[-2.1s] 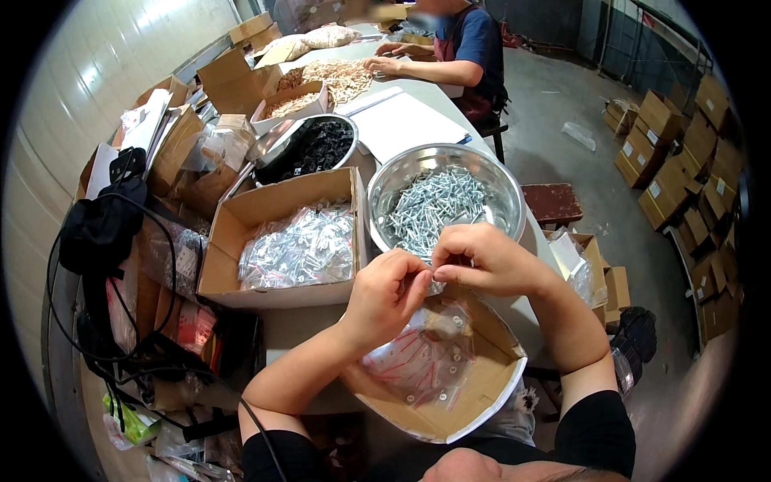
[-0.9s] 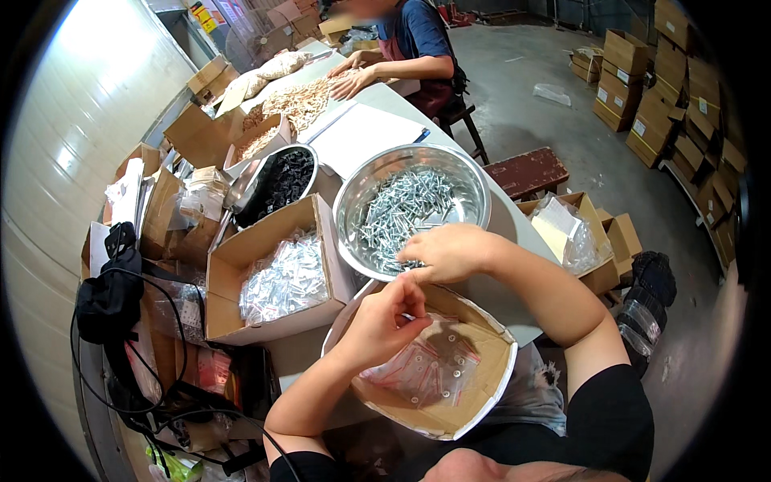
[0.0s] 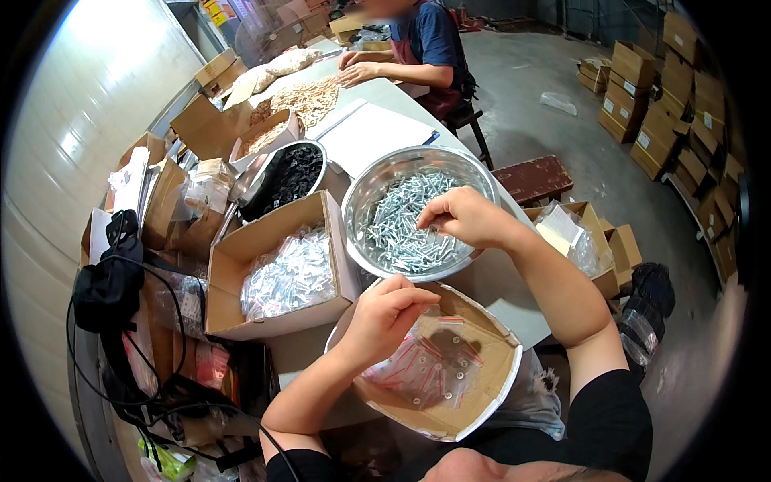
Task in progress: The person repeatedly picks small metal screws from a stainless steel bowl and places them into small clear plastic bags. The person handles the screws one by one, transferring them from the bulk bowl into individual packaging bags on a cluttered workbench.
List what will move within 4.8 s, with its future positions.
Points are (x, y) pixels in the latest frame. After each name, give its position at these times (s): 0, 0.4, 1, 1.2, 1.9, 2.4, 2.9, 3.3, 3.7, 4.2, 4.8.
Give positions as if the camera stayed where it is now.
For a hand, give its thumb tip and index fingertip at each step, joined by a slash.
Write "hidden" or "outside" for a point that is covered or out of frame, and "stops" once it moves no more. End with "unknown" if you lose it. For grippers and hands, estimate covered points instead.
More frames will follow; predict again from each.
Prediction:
small clear zip bag: (428, 316) (418, 310) (411, 314) (428, 324) (439, 332) (442, 333) (424, 324) (410, 309) (408, 310) (405, 283) (405, 283)
small bunch of silver screws: (428, 229) (425, 236) (431, 230) (437, 232) (408, 245) (409, 256) (418, 252) (408, 291) (400, 302) (405, 285) (405, 287)
left hand: (423, 304)/(421, 302) (422, 298)/(419, 298) (417, 290)/(417, 297) (427, 301)/(426, 306) (434, 315)/(428, 317) (434, 318)/(417, 321) (437, 315)/(419, 312) (437, 308)/(431, 299) (439, 313)/(438, 282) (390, 268)/(403, 263) (391, 269)/(394, 279)
right hand: (434, 227)/(422, 224) (427, 232)/(419, 229) (434, 229)/(427, 224) (440, 233)/(435, 229) (417, 256)/(406, 248) (418, 265)/(407, 256) (422, 254)/(419, 249) (417, 287)/(409, 280) (414, 302)/(397, 292) (415, 278)/(417, 272) (412, 277)/(417, 269)

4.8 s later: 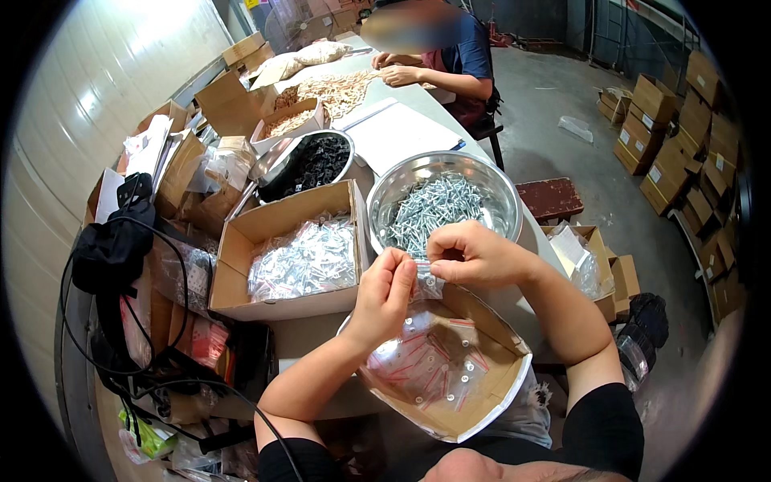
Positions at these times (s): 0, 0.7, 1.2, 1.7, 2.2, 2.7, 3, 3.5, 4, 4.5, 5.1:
small clear zip bag: hidden hidden hidden (448, 338) (437, 316) (435, 306) (423, 315) stops
small bunch of silver screws: hidden (440, 263) (449, 246) (446, 235) (446, 235) (449, 238) (449, 235) (452, 252) (448, 274) (447, 279) (429, 302)
left hand: (414, 264)/(414, 275) (442, 344)/(455, 328) (445, 340)/(450, 327) (449, 343)/(450, 332) (446, 314)/(447, 302) (438, 300)/(433, 305) (433, 296)/(426, 299) (436, 295)/(432, 297) (432, 297)/(433, 291) (445, 315)/(435, 309) (449, 319)/(445, 309)
right hand: (434, 273)/(438, 267) (436, 285)/(442, 262) (448, 248)/(438, 241) (446, 240)/(435, 232) (447, 230)/(437, 226) (450, 233)/(442, 229) (450, 230)/(444, 226) (456, 238)/(448, 234) (449, 262)/(442, 256) (450, 263)/(442, 259) (446, 300)/(438, 293)

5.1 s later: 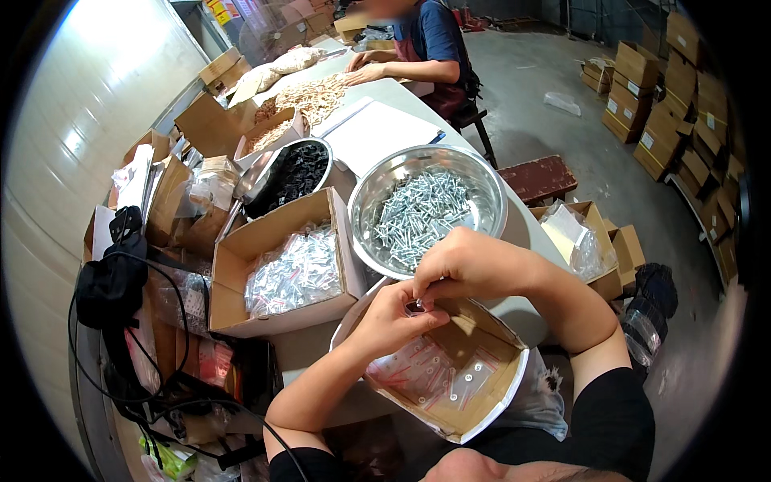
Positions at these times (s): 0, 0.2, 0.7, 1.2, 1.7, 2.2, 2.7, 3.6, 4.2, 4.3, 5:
small clear zip bag: (416, 312) (417, 315) (412, 309) (410, 304) (412, 282) (409, 289) hidden hidden hidden hidden hidden
small clear zip bag: hidden hidden hidden hidden hidden hidden (466, 381) (457, 338) (450, 331) (447, 328) (428, 305)
small bunch of silver screws: (417, 304) (415, 310) (409, 305) (410, 304) (412, 285) (409, 290) hidden hidden hidden hidden hidden
small bunch of silver screws: hidden hidden hidden hidden hidden hidden (433, 252) (435, 233) stops
left hand: (442, 317)/(437, 308) (445, 321)/(444, 306) (441, 313)/(443, 300) (444, 319)/(441, 290) (412, 276)/(409, 266) (394, 278)/(394, 284) (435, 391)/(463, 376) (448, 330)/(431, 324) (436, 321)/(442, 309) (437, 315)/(440, 310) (416, 297)/(418, 295)
right hand: (434, 299)/(425, 294) (433, 309)/(421, 302) (433, 310)/(428, 299) (420, 303)/(410, 294) (425, 279)/(427, 268) (423, 288)/(426, 275) (426, 270)/(442, 253) (430, 227)/(427, 229) (433, 233)/(427, 230) (432, 232)/(427, 229) (434, 222)/(434, 220)

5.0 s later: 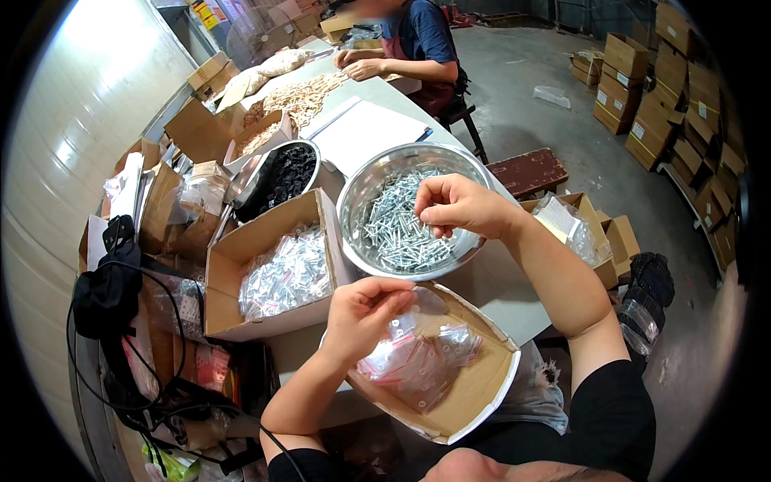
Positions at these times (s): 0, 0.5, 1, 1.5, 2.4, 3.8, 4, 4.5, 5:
small clear zip bag: (419, 302) (407, 297) (406, 303) (407, 308) (401, 304) hidden hidden hidden hidden
small clear zip bag: hidden hidden hidden hidden hidden (454, 346) (453, 343) (434, 309) (430, 309)
small bunch of silver screws: (429, 229) (421, 241) (408, 278) (400, 297) (398, 302) hidden hidden hidden hidden
small bunch of silver screws: hidden hidden hidden hidden hidden (429, 264) (425, 261) (418, 221) (425, 232)
left hand: (406, 295)/(408, 292) (409, 288)/(413, 277) (418, 294)/(420, 290) (432, 320)/(430, 299) (420, 301)/(423, 274) (433, 361)/(446, 354) (438, 350)/(444, 343) (429, 304)/(431, 297) (426, 302)/(425, 303)
right hand: (422, 220)/(422, 217) (419, 232)/(414, 230) (421, 270)/(412, 263) (414, 289)/(406, 287) (416, 305)/(413, 298) (431, 286)/(426, 266) (427, 263)/(425, 257) (424, 222)/(408, 207) (429, 231)/(416, 226)

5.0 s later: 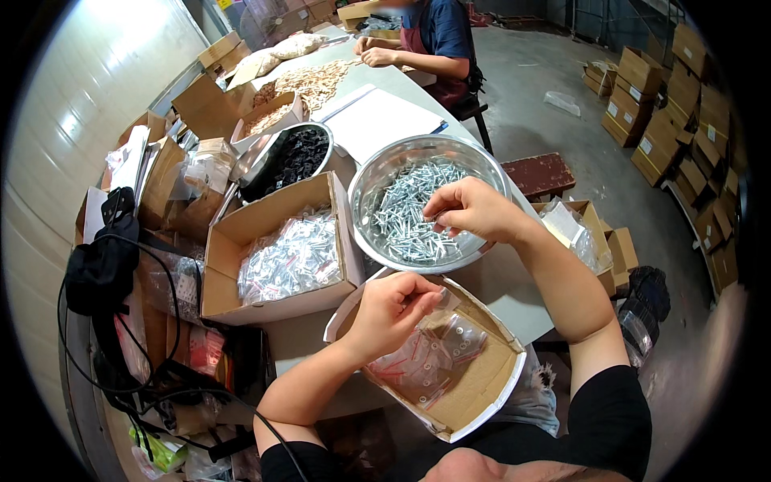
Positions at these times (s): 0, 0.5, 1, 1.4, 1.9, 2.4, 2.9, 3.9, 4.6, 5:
small clear zip bag: (438, 302) (439, 300) (436, 308) (420, 307) (418, 300) (417, 304) (426, 285) hidden hidden hidden
small bunch of silver screws: (437, 224) (439, 234) (426, 246) (433, 238) (413, 287) (413, 300) (426, 288) hidden hidden hidden
small bunch of silver screws: hidden hidden hidden hidden hidden hidden hidden (430, 258) (429, 239) (433, 233)
left hand: (435, 295)/(433, 296) (441, 292)/(434, 296) (445, 302)/(444, 302) (436, 290)/(437, 292) (441, 309)/(437, 297) (449, 313)/(448, 292) (411, 270)/(415, 271) (427, 350)/(443, 333) (447, 339)/(445, 324) (441, 330)/(438, 321)
right hand: (442, 223)/(428, 217) (441, 233)/(433, 228) (431, 247)/(420, 240) (432, 235)/(429, 232) (429, 282)/(426, 274) (431, 304)/(419, 294) (426, 272)/(428, 263) (425, 279)/(430, 259) (427, 235)/(423, 235) (426, 220)/(422, 223)

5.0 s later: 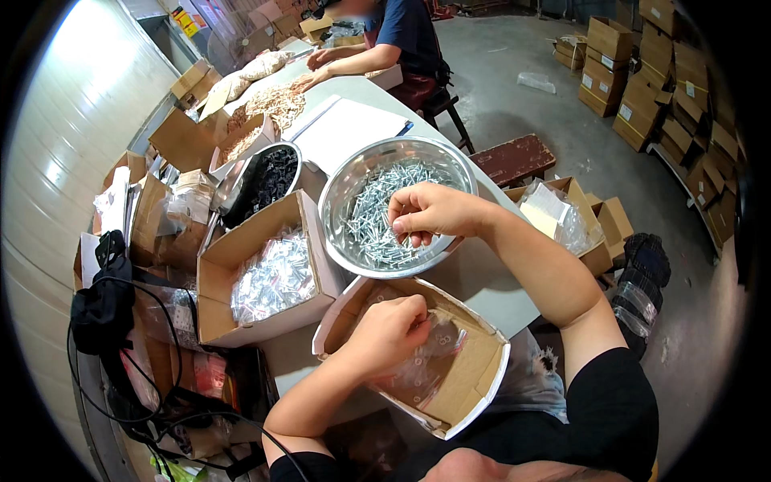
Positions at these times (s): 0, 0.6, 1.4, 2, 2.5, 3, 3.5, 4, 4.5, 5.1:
small clear zip bag: (434, 328) (431, 324) (412, 299) (412, 302) (415, 309) (407, 303) (408, 300) (402, 306) (397, 308) (388, 270)
small bunch of silver screws: (404, 236) (394, 223) (401, 232) (395, 239) (393, 249) (400, 280) (401, 279) (391, 299) (390, 305) (389, 272)
left hand: (426, 330)/(422, 321) (427, 318)/(423, 311) (408, 293)/(407, 288) (409, 296)/(411, 289) (418, 308)/(421, 300) (422, 309)/(420, 289) (424, 306)/(424, 289) (427, 310)/(425, 297) (428, 312)/(425, 287) (384, 278)/(378, 258)
right hand: (394, 224)/(392, 228) (403, 226)/(384, 219) (401, 229)/(393, 229) (400, 233)/(390, 231) (401, 242)/(389, 241) (412, 280)/(404, 280) (410, 274)/(404, 270) (401, 295)/(394, 287) (407, 309)/(387, 299) (399, 273)/(403, 260)

